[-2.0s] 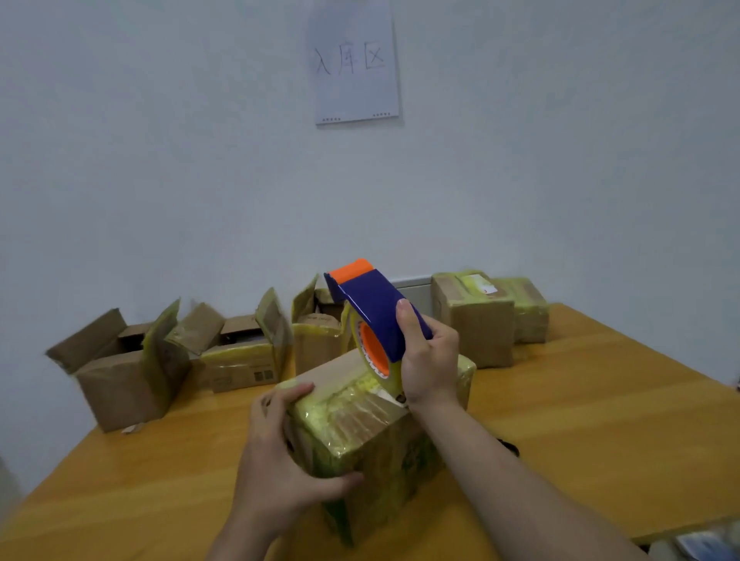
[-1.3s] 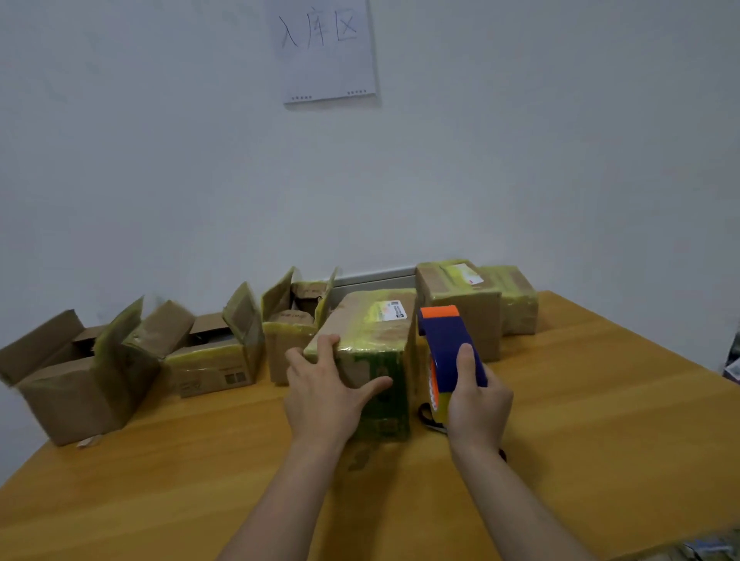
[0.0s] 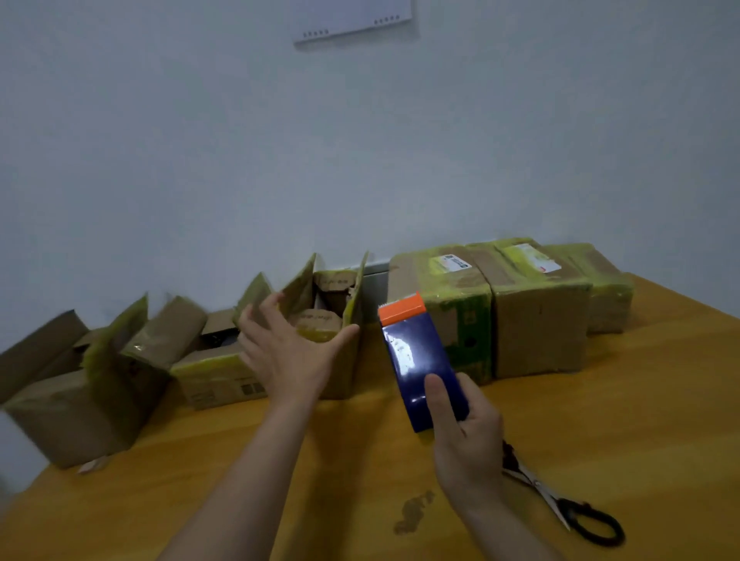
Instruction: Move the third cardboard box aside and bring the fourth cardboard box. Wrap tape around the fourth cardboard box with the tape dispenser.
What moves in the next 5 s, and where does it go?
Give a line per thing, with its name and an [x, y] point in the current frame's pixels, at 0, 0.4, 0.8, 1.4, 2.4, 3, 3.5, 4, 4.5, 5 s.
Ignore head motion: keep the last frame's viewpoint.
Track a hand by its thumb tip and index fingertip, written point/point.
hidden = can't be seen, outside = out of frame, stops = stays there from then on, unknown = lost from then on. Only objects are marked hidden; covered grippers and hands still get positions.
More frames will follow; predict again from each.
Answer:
blue and orange tape dispenser: [421, 364] [419, 383] [408, 398] [349, 427] [382, 418] [403, 398] [420, 385] [412, 423] [401, 434] [444, 441]
brown cardboard box with white and blue shipping label: [330, 324] [319, 329] [269, 415] outside outside outside outside outside stops
left hand: [355, 323]/[280, 299] [342, 342]/[279, 319] [293, 431]/[185, 381] outside/[211, 467] [263, 544]/[295, 494] [334, 500]/[328, 447] [321, 475]/[316, 435] [250, 424]/[262, 408] [283, 469]/[280, 427] [269, 497]/[239, 455]
right hand: [434, 381]/[421, 406] [433, 398]/[417, 417] [426, 411]/[410, 430] [410, 396]/[400, 462] [413, 335]/[389, 364] [444, 325]/[419, 363] [460, 323]/[435, 343] [439, 345]/[410, 391] [424, 351]/[409, 405] [430, 359]/[439, 389]

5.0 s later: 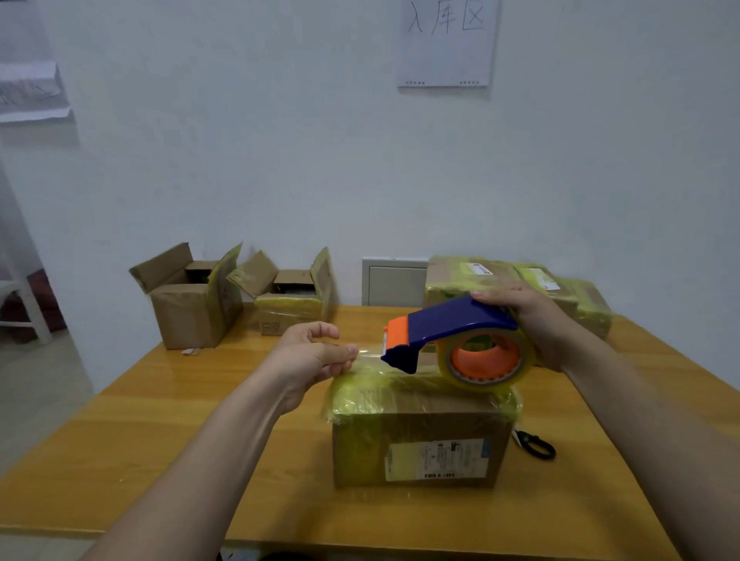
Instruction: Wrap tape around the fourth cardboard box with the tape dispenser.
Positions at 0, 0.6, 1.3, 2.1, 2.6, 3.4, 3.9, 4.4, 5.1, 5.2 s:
blue and orange tape dispenser: [465, 337] [445, 342] [442, 342] [435, 332] [459, 342] [494, 341] [502, 339] [486, 349] [517, 350] [519, 351]
brown cardboard box with white and blue shipping label: [421, 423] [421, 423] [420, 425] [405, 422] [406, 425] [406, 425] [390, 425] [374, 422] stops
left hand: [356, 357]/[340, 335] [344, 367]/[330, 351] [351, 368]/[363, 317] [370, 433]/[366, 341] [389, 441]/[381, 333] [419, 439]/[400, 336] [410, 430]/[403, 341] [440, 444]/[421, 350] [472, 445]/[439, 350] [470, 441]/[437, 350]
right hand: [468, 291]/[466, 314] [429, 293]/[461, 320] [422, 295]/[456, 316] [430, 285]/[431, 311] [448, 295]/[463, 323] [484, 293]/[488, 319] [493, 290]/[497, 320] [482, 301]/[480, 323] [511, 301]/[513, 323] [514, 303]/[516, 326]

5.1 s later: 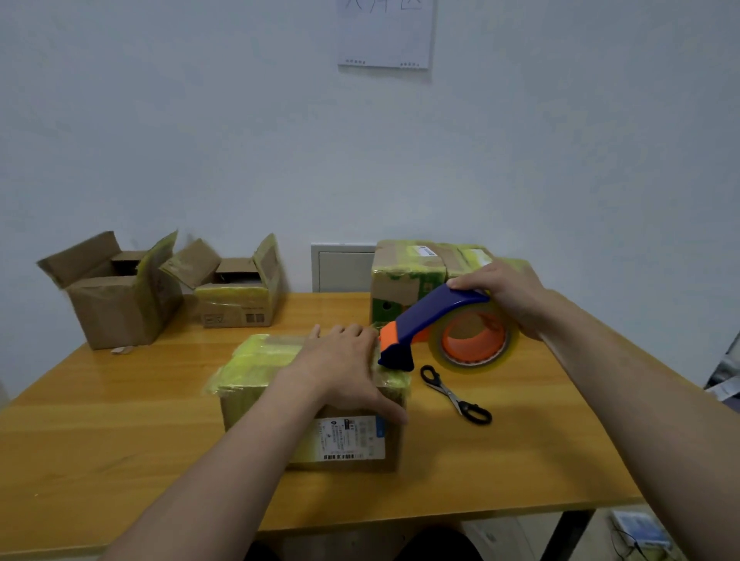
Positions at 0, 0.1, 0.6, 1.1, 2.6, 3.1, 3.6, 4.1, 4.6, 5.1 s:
blue and orange tape dispenser: [451, 325] [453, 326] [483, 333] [502, 340] [462, 362] [464, 315] [366, 284] [390, 283] [383, 287] [376, 286]
left hand: [410, 417]/[382, 330] [408, 414]/[381, 331] [404, 417]/[381, 333] [404, 416]/[383, 331] [419, 417]/[423, 367] [400, 364]/[373, 308] [345, 339]/[334, 316] [392, 383]/[374, 333] [362, 390]/[345, 338] [334, 391]/[309, 341]
right hand: [445, 278]/[447, 300] [448, 281]/[450, 303] [481, 287]/[475, 305] [503, 298]/[495, 312] [444, 322]/[471, 347] [477, 272]/[480, 312] [403, 260]/[383, 288] [421, 275]/[403, 285] [399, 278]/[392, 288] [395, 279]/[392, 285]

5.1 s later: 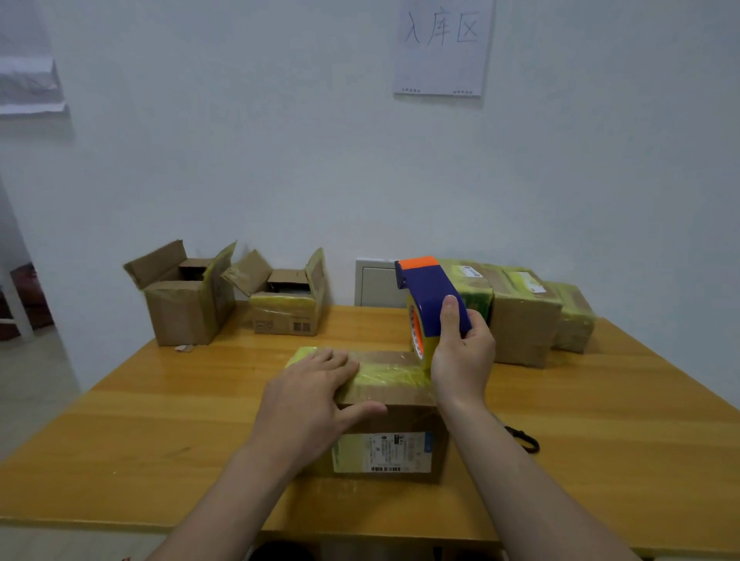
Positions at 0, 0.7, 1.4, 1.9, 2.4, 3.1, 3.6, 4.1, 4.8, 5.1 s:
blue and orange tape dispenser: [430, 304] [430, 305] [454, 303] [471, 311] [482, 330] [452, 318] [450, 318] [469, 338] [479, 357] [474, 360]
brown cardboard box with white and blue shipping label: [365, 416] [362, 415] [369, 407] [388, 398] [398, 386] [387, 387] stops
left hand: [389, 403]/[361, 353] [317, 362]/[319, 344] [439, 384]/[415, 356] [447, 407]/[443, 362] [409, 389]/[421, 358] [378, 306]/[413, 312] [379, 314]/[393, 322] [353, 339]/[354, 342] [353, 364]/[352, 372] [351, 369]/[349, 375]
right hand: [450, 299]/[445, 305] [452, 296]/[444, 304] [491, 300]/[464, 308] [516, 298]/[486, 313] [510, 299]/[490, 318] [483, 295]/[460, 304] [481, 293]/[457, 300] [487, 308]/[482, 328] [492, 328]/[490, 343] [487, 332]/[480, 344]

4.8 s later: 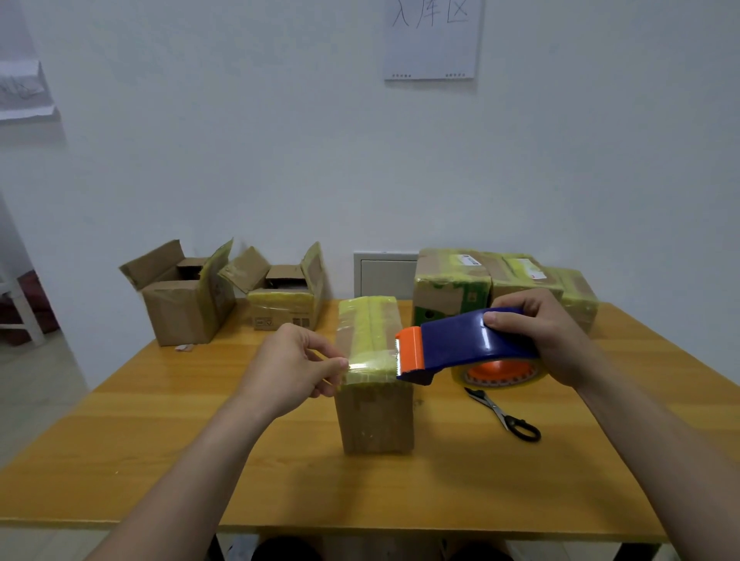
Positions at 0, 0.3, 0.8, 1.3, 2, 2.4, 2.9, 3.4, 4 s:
blue and orange tape dispenser: [472, 346] [467, 349] [467, 352] [476, 360] [504, 367] [494, 362] [480, 350] [469, 366] [466, 319]
left hand: [346, 358]/[345, 366] [344, 362]/[343, 369] [337, 354]/[324, 342] [396, 340]/[398, 322] [403, 344]/[398, 326] [411, 349]/[399, 325] [411, 352]/[399, 325] [424, 350]/[400, 330] [393, 343]/[408, 333]
right hand: [483, 316]/[483, 331] [478, 320]/[473, 332] [475, 324]/[471, 339] [488, 327]/[486, 350] [516, 335]/[509, 358] [479, 323]/[495, 348] [458, 319]/[481, 330] [458, 339]/[480, 359] [478, 288]/[481, 318]

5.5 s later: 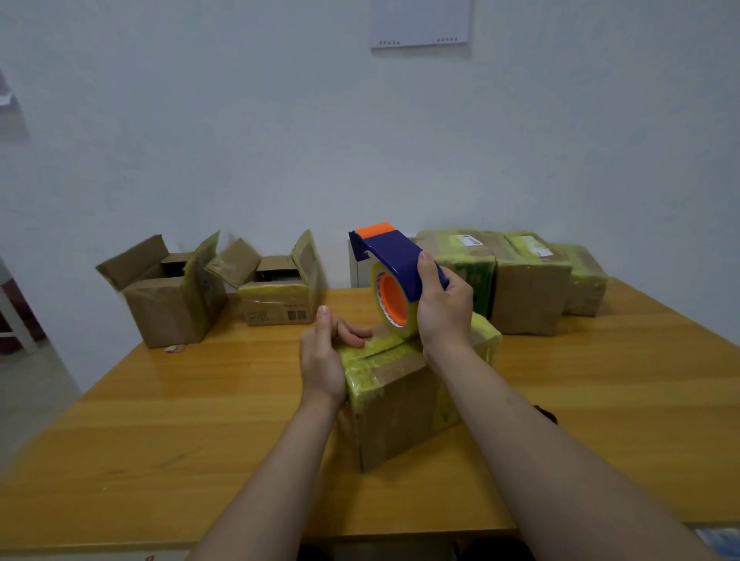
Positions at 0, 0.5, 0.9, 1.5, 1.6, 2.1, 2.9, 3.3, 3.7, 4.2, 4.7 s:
blue and orange tape dispenser: [395, 272] [398, 272] [398, 273] [399, 273] [400, 273] [399, 273] [453, 248] [440, 267] [442, 279] [476, 283] [465, 277]
brown cardboard box with white and blue shipping label: [414, 387] [411, 387] [410, 391] [412, 391] [412, 391] [412, 386] [439, 393] [408, 363] [410, 361] [405, 365] [405, 365]
left hand: [324, 307]/[362, 345] [361, 352]/[335, 331] [369, 354]/[348, 413] [348, 339]/[335, 389] [347, 344]/[334, 394] [333, 325]/[319, 365] [450, 368]/[423, 326] [403, 364]/[410, 320] [448, 368]/[429, 358] [413, 306]/[398, 300] [380, 248]/[407, 257]
right hand: [430, 254]/[411, 263] [432, 253]/[416, 261] [432, 254]/[417, 261] [435, 254]/[419, 262] [435, 255]/[419, 262] [433, 254]/[415, 262] [497, 226]/[472, 237] [486, 249]/[461, 259] [490, 265]/[460, 278] [513, 252]/[490, 268] [507, 245]/[480, 264]

